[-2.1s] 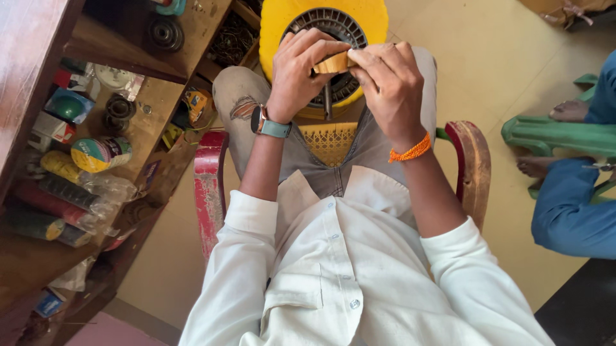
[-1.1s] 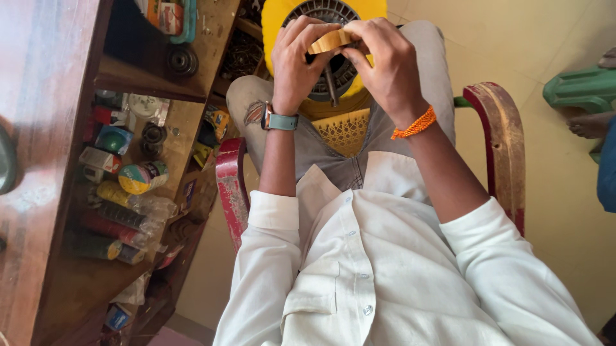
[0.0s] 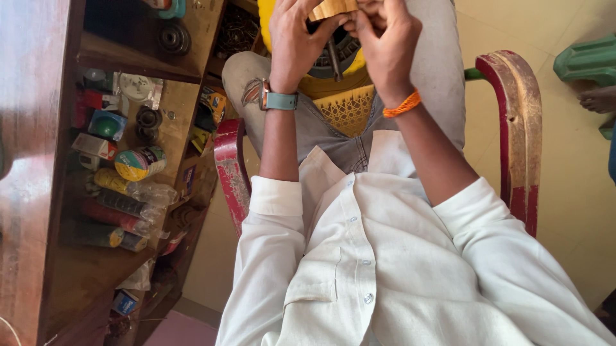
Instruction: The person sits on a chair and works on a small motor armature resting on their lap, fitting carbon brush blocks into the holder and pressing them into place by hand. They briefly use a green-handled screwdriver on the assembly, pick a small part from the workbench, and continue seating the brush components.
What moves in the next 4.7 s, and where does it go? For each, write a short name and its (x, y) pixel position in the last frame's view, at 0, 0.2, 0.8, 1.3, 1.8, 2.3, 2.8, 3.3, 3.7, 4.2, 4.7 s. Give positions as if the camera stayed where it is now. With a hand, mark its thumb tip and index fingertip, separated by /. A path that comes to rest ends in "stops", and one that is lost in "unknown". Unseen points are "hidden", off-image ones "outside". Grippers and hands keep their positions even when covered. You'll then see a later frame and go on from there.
motor armature with shaft and tan tape: (330, 12) (330, 10) (326, 13) (323, 15) (322, 17) (322, 20) (317, 18) (325, 15) (324, 14) (318, 16) (316, 16)
left hand: (339, 16)/outside (337, 17)/outside (339, 20)/outside (334, 24)/outside (334, 25)/outside (341, 31)/outside (303, 31)/outside (313, 25)/(302, 4) (326, 21)/(322, 20) (336, 31)/(336, 33) (342, 34)/(332, 19)
right hand: (357, 9)/(361, 2) (351, 13)/(357, 13) (355, 15)/(360, 2) (343, 12)/(350, 9) outside outside (340, 2)/(349, 2) (361, 15)/(370, 3) (345, 27)/(355, 3) (338, 28)/(341, 13) (342, 27)/(341, 17)

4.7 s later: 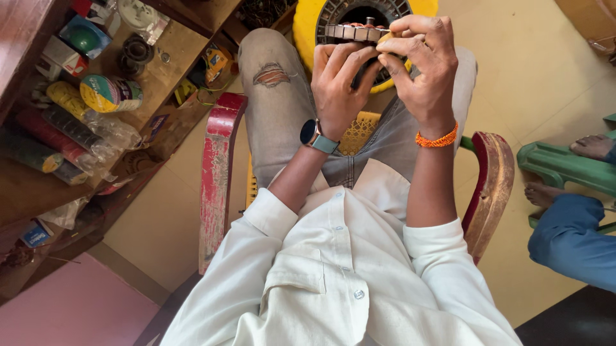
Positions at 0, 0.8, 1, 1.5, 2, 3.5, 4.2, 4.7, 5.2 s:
left hand: (376, 62)/(374, 45) (375, 44)/(376, 21) (375, 46)/(375, 25) (377, 46)/(372, 22) (372, 65)/(376, 25) (369, 56)/(376, 21) (370, 45)/(374, 22) (365, 56)/(374, 18) (362, 56)/(365, 1)
right hand: (379, 56)/(383, 48) (380, 51)/(391, 34) (380, 53)/(394, 35) (385, 55)/(393, 40) (376, 53)/(387, 42) (380, 49)/(389, 39) (383, 47)/(393, 36) (395, 53)/(401, 40) (370, 64)/(377, 49)

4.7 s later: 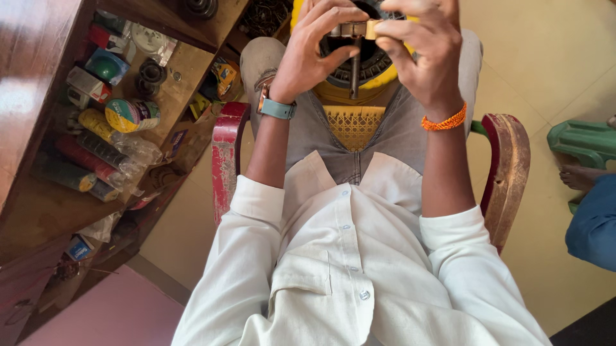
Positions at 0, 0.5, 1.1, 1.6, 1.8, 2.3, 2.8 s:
thin copper wire: hidden hidden (362, 78) (392, 25) (387, 23) (372, 13) (361, 13)
left hand: (358, 51)/(361, 12) (355, 51)/outside (359, 49)/outside (347, 43)/outside (347, 42)/(339, 2) (353, 44)/(347, 12) (361, 46)/outside
right hand: (385, 43)/(390, 30) (366, 58)/(372, 42) (369, 76)/(370, 78) (399, 29)/(403, 26) (392, 22)/(398, 19) (379, 3)/(379, 2) (371, 6)/(369, 4)

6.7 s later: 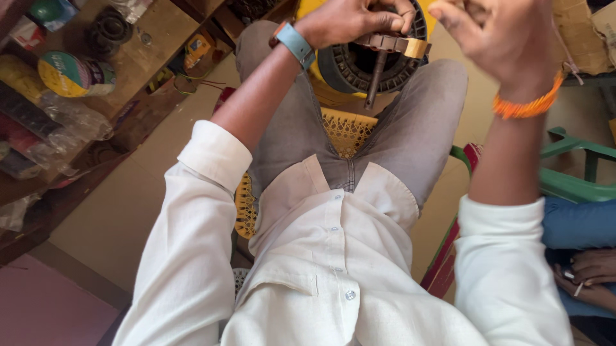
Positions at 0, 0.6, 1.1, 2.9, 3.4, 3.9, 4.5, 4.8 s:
motor armature with shaft and tan tape: (388, 45) (384, 44) (380, 44) (372, 42) hidden hidden (380, 40) (390, 46)
thin copper wire: hidden (421, 67) hidden hidden hidden hidden (406, 75) hidden
left hand: (404, 22)/(403, 29) (396, 28)/(395, 27) (387, 30)/(388, 31) (365, 56)/(370, 21) unknown

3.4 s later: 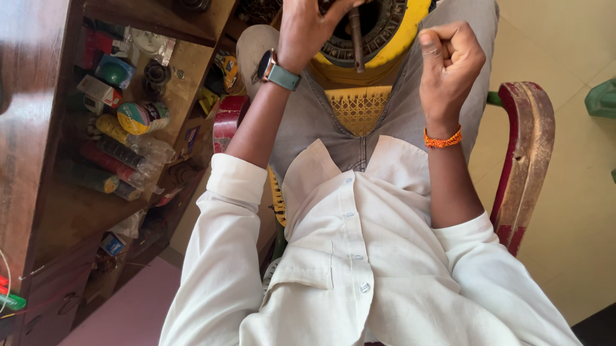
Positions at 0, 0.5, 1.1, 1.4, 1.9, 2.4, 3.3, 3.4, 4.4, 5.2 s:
motor armature with shaft and tan tape: hidden hidden (355, 3) (364, 6) (366, 7) (371, 8) (358, 10) (359, 12) (369, 7) (367, 7)
thin copper wire: hidden hidden (410, 28) hidden hidden hidden hidden hidden (411, 29) outside
right hand: (424, 31)/(428, 44) (437, 21)/(441, 39) (420, 29)/(421, 42) (422, 31)/(419, 38) (413, 39)/(412, 45) (419, 36)/(420, 46) (410, 44)/(415, 54) (411, 44)/(415, 54) (424, 47)/(435, 51) outside

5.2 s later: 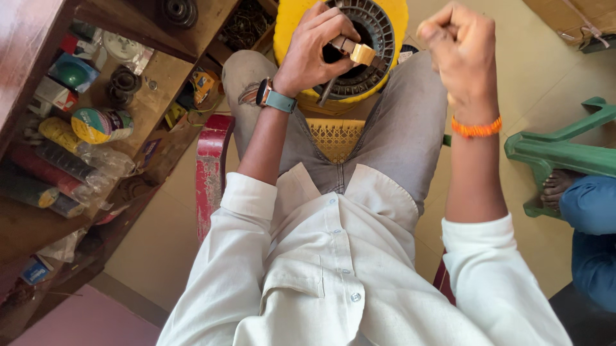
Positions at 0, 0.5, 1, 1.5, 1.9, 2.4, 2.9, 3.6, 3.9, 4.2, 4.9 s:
motor armature with shaft and tan tape: (353, 52) (353, 55) (347, 53) (345, 57) (345, 54) (348, 54) (346, 55) (342, 53) stops
thin copper wire: (409, 40) (352, 17) (362, 38) (374, 64) (368, 72) (374, 75) (379, 78) (381, 42) (362, 24) (361, 28) (355, 44)
left hand: (351, 59)/(350, 41) (352, 64)/(349, 40) (336, 40)/outside (344, 47)/outside (345, 42)/(351, 4) (356, 71)/(351, 26) (353, 60)/(347, 40) (347, 58)/(346, 41) (347, 59)/(345, 40) (338, 66)/(317, 28) (343, 66)/(338, 31)
right hand: (421, 29)/(424, 39) outside outside (377, 60)/(390, 64) (371, 75)/(378, 82) (375, 87)/(383, 95) (387, 80)/(394, 86) (388, 37)/(403, 44) (366, 12)/(373, 12) (332, 17)/(344, 7) (357, 49)/(369, 48)

